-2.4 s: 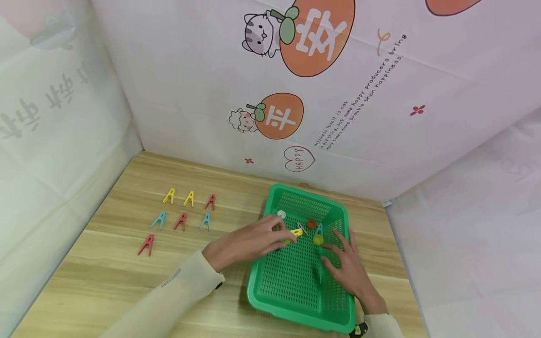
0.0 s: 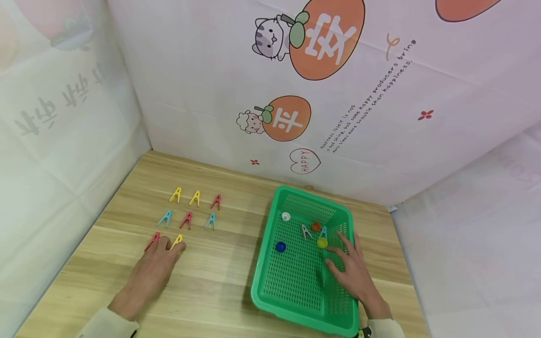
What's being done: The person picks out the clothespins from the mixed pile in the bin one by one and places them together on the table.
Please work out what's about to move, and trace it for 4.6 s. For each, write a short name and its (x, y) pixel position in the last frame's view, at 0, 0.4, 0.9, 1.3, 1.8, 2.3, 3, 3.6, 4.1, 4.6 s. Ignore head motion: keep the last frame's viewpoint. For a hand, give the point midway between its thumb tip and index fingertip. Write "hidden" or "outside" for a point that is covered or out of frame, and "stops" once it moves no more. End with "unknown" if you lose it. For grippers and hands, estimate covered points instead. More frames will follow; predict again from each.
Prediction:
left hand: (185, 252) (187, 254) (196, 247) (218, 242) (264, 226) (306, 222) (326, 224) (316, 232) (313, 238) (313, 239)

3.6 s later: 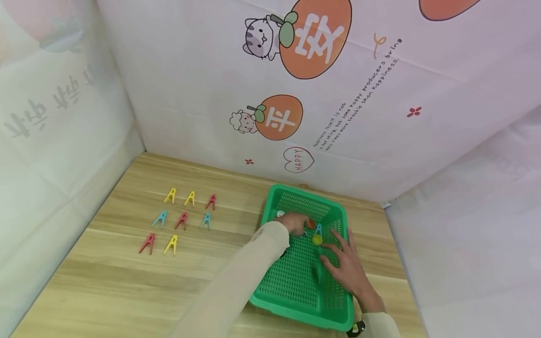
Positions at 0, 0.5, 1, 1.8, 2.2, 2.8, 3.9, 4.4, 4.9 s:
gray clothespin: (303, 232) (304, 232) (308, 234) (314, 239) (309, 239) (281, 234) (220, 234) (204, 236) (200, 242)
left hand: (310, 230) (308, 236) (308, 236) (322, 246) (316, 249) (287, 249) (227, 246) (212, 247) (206, 253)

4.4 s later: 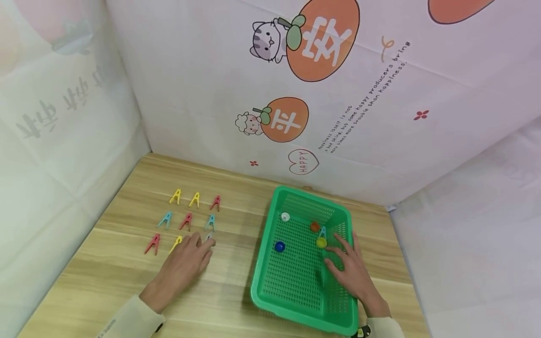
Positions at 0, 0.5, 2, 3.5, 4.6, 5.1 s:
left hand: (216, 248) (211, 254) (214, 253) (270, 224) (319, 221) (326, 226)

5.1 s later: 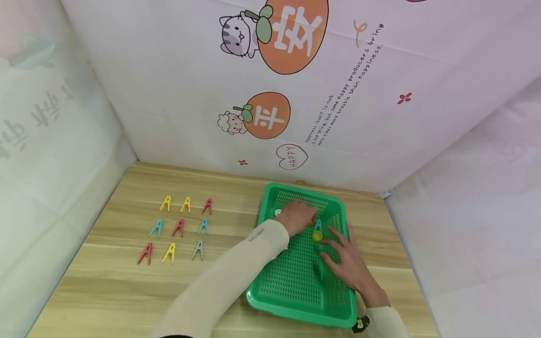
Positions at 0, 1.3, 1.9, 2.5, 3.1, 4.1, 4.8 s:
light blue clothespin: (318, 225) hidden hidden (311, 218) (304, 223) (258, 245) (186, 264)
left hand: (318, 220) (319, 232) (316, 228) (311, 226) (307, 231) (256, 250) (183, 272)

